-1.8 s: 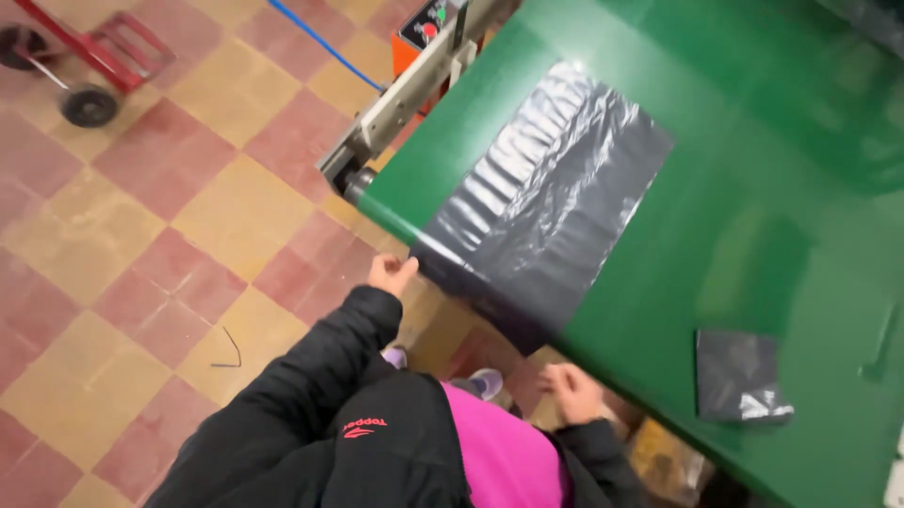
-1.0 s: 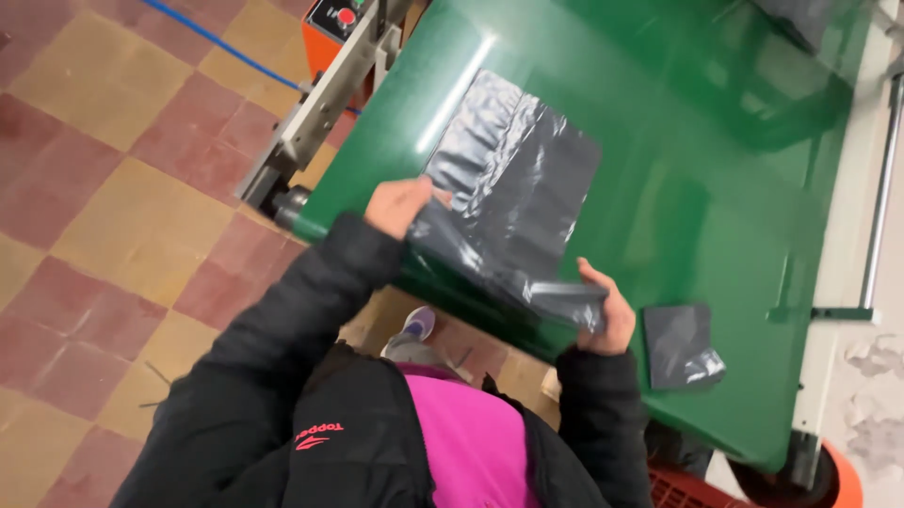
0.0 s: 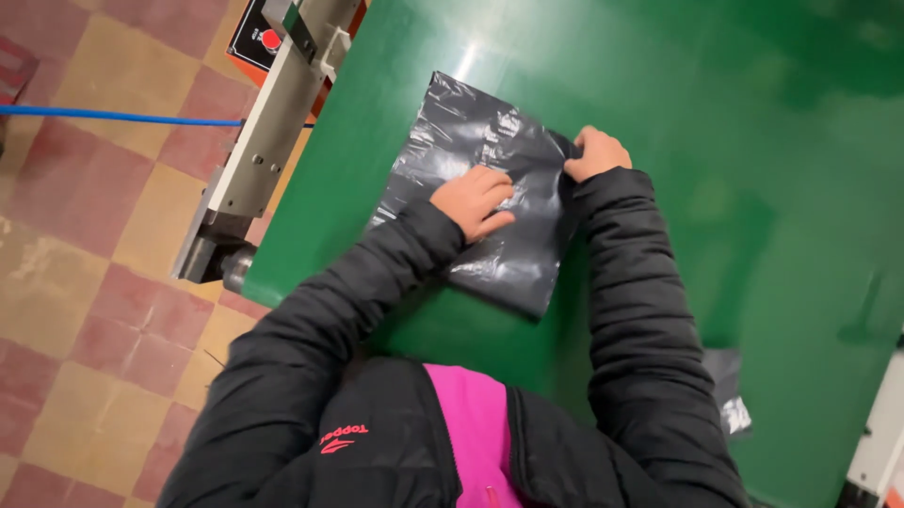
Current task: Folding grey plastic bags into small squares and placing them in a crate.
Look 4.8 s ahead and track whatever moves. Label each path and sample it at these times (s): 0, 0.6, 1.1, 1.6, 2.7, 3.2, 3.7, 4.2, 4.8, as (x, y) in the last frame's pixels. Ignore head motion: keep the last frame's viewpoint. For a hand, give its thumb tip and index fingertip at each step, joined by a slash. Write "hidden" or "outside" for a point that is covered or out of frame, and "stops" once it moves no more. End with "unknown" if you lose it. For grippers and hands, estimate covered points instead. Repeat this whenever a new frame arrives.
grey plastic bag: (480, 195) (447, 256) (444, 282) (505, 298) (743, 433) outside outside outside outside
grey plastic bag: (723, 392) (723, 392) (723, 392) (723, 392) (705, 402) (748, 479) outside outside hidden
left hand: (497, 206)/(502, 184) (377, 189)/(395, 173) (392, 287)/(391, 282) (486, 255)/(469, 244) (713, 370)/(705, 349) (758, 452)/(783, 450) outside outside outside
right hand: (566, 164)/(578, 147) (502, 309)/(497, 302) (438, 329)/(438, 291) (509, 315)/(509, 296) (726, 429)/(764, 442) (756, 493)/outside outside outside outside

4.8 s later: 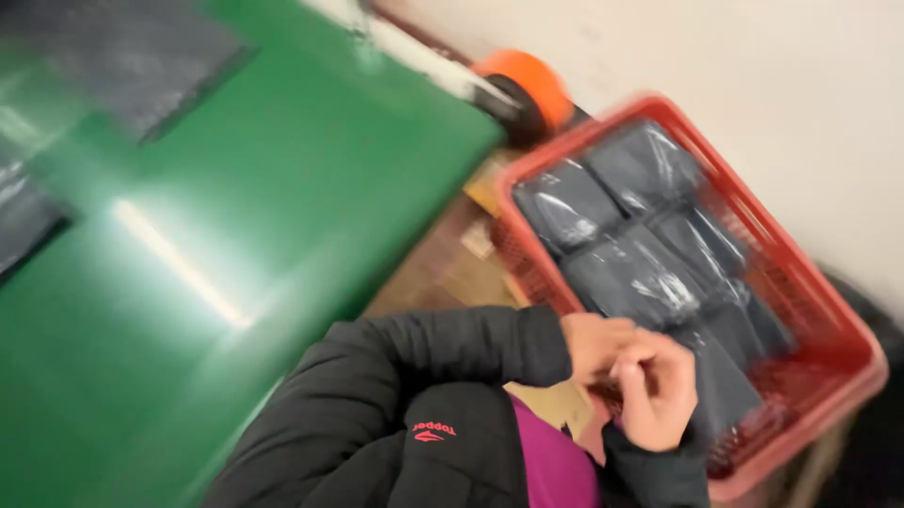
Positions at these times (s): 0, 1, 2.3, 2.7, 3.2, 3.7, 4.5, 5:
grey plastic bag: (141, 56) (234, 220) (264, 170) (252, 187) (269, 202) (320, 199) (341, 195) (332, 195)
grey plastic bag: (21, 212) (21, 212) (21, 212) (21, 212) (21, 212) (21, 212) (21, 212) outside
left hand: (614, 378)/(643, 360) (352, 292)/(353, 275) (223, 185)/(204, 175) (234, 206)/(261, 195) (250, 271)/(217, 249) (305, 224)/(310, 235) (303, 209)/(290, 214) (196, 434)/(197, 438)
right hand: (628, 362)/(639, 346) (431, 285)/(414, 256) (306, 122)/(298, 98) (292, 128)/(281, 122) (353, 199)/(340, 196) (339, 265)/(323, 255) (305, 222)/(286, 192) (292, 243)/(273, 224)

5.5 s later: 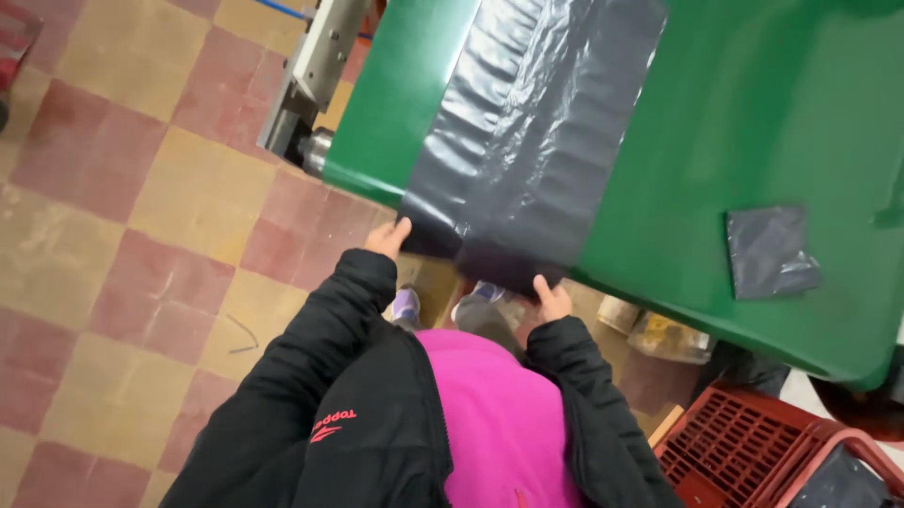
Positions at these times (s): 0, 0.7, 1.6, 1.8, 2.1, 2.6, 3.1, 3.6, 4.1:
grey plastic bag: (530, 134) (562, 72) (568, 59) (563, 58) (555, 78) (564, 97) (592, 143) (637, 179) (809, 251)
left hand: (404, 221)/(405, 225) (447, 4)/(496, 57) (536, 52)/(533, 24) (578, 60)/(580, 41) outside/(505, 26) (482, 121)/(495, 101) (574, 106)/(556, 127) (640, 139)/(641, 123) (807, 222)/(801, 203)
right hand: (541, 278)/(542, 264) (680, 71)/(642, 62) (619, 35)/(638, 12) (626, 27)/(640, 6) (610, 105)/(612, 93) (590, 150)/(588, 136) (577, 187)/(578, 169) (626, 213)/(638, 210) (831, 275)/(872, 291)

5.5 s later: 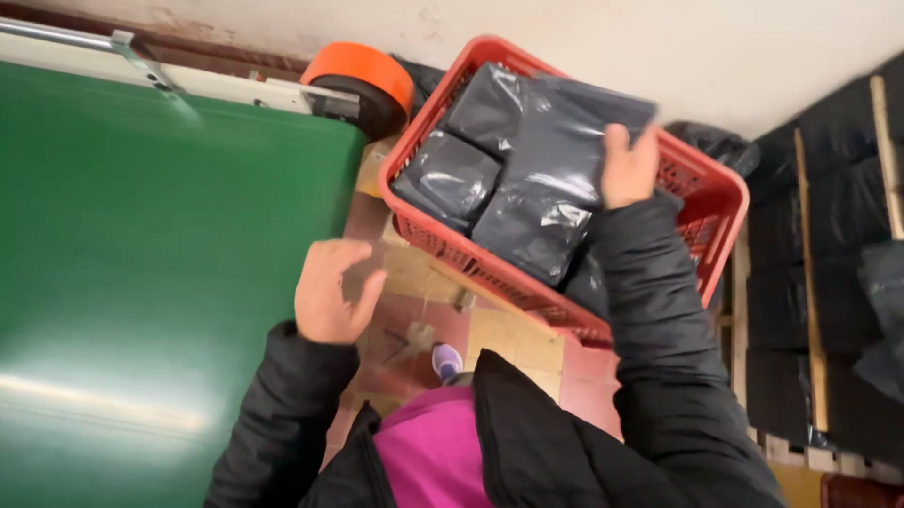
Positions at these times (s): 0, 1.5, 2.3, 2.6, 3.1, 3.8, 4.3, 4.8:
grey plastic bag: hidden (173, 266) (178, 269) (166, 276) (151, 269) (175, 307) (195, 305) (243, 272)
left hand: (379, 271)/(361, 251) (285, 358)/(276, 343) (38, 318)/(33, 325) (18, 327)/(13, 335) (70, 317)/(105, 292) (154, 396)/(126, 391) (217, 362)/(213, 365) (177, 295)/(190, 309)
right hand: (605, 131)/(611, 106) (363, 309)/(348, 300) (129, 182)/(124, 170) (120, 191)/(79, 164) (99, 210)/(82, 208) (236, 268)/(219, 272) (220, 356)/(179, 353) (270, 268)/(262, 266)

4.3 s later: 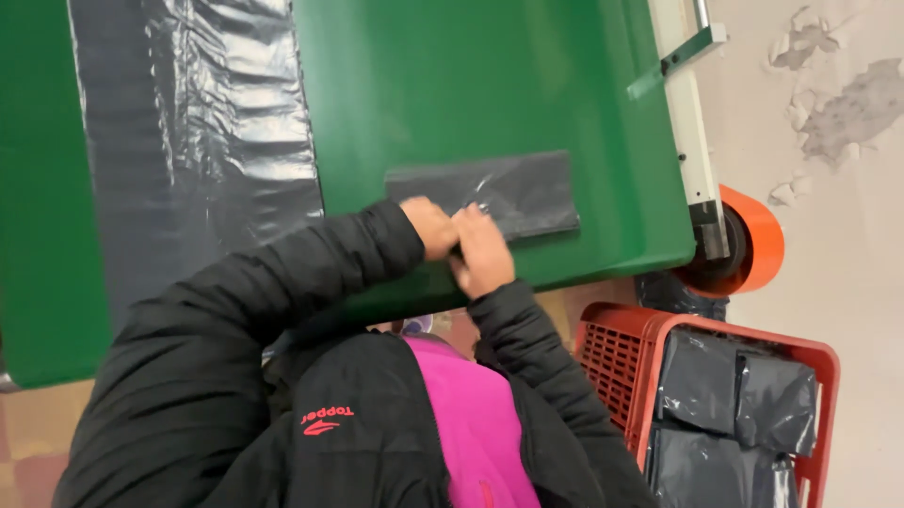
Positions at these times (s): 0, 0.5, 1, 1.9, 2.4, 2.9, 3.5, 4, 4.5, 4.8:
grey plastic bag: (487, 198) (514, 211) (518, 203) (515, 215) stops
grey plastic bag: (198, 141) (198, 141) (198, 141) (245, 188) (178, 260) (222, 154) (232, 170) (209, 202) (205, 218) (250, 238)
left hand: (444, 240)/(439, 235) (494, 181)/(475, 186) (480, 186)/(468, 179) (152, 366)/(155, 355) (14, 460)/(16, 457) (17, 133)/outside (123, 137)/(90, 106) (9, 200)/(100, 188) (107, 297)/(96, 295) (179, 260)/(191, 268)
right hand: (464, 253)/(462, 222) (532, 241)/(528, 229) (487, 205)/(492, 195) (355, 337)/(355, 326) (296, 387)/(309, 340) (220, 66)/(218, 57) (228, 72)/(226, 49) (218, 228)/(200, 224) (190, 279)/(162, 258) (210, 318)/(184, 304)

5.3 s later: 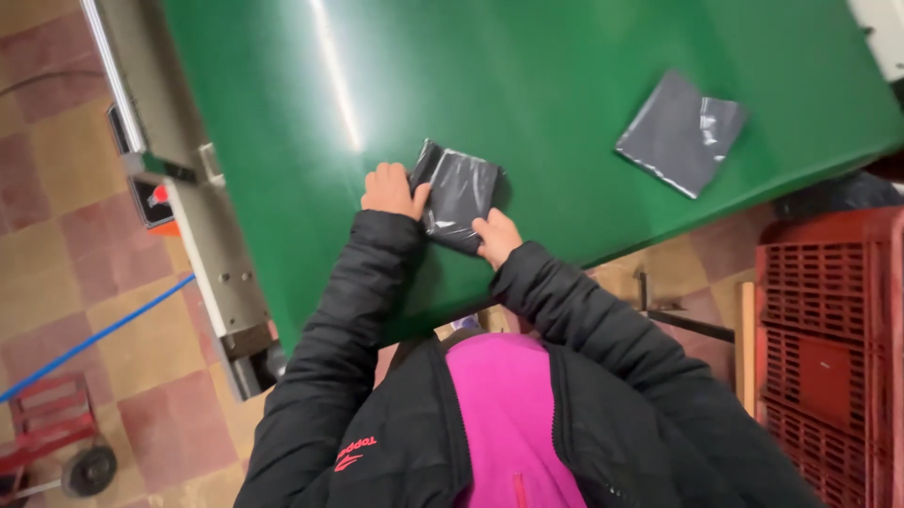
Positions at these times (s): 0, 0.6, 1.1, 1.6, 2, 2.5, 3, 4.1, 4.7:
grey plastic bag: (455, 198) (710, 121) (694, 121) outside outside outside hidden hidden hidden
grey plastic bag: hidden hidden hidden hidden hidden outside outside (663, 67) (681, 32)
left hand: (429, 184)/(406, 177) (686, 96)/(665, 83) (679, 101)/(660, 79) outside outside (745, 256)/(742, 242) (647, 268)/(670, 226) (567, 12)/(550, 27) (582, 26)/(566, 4)
right hand: (478, 220)/(474, 214) (745, 120)/(790, 100) (723, 126)/(781, 96) outside outside outside (754, 297)/(746, 269) (722, 33)/(734, 18) (674, 13)/outside

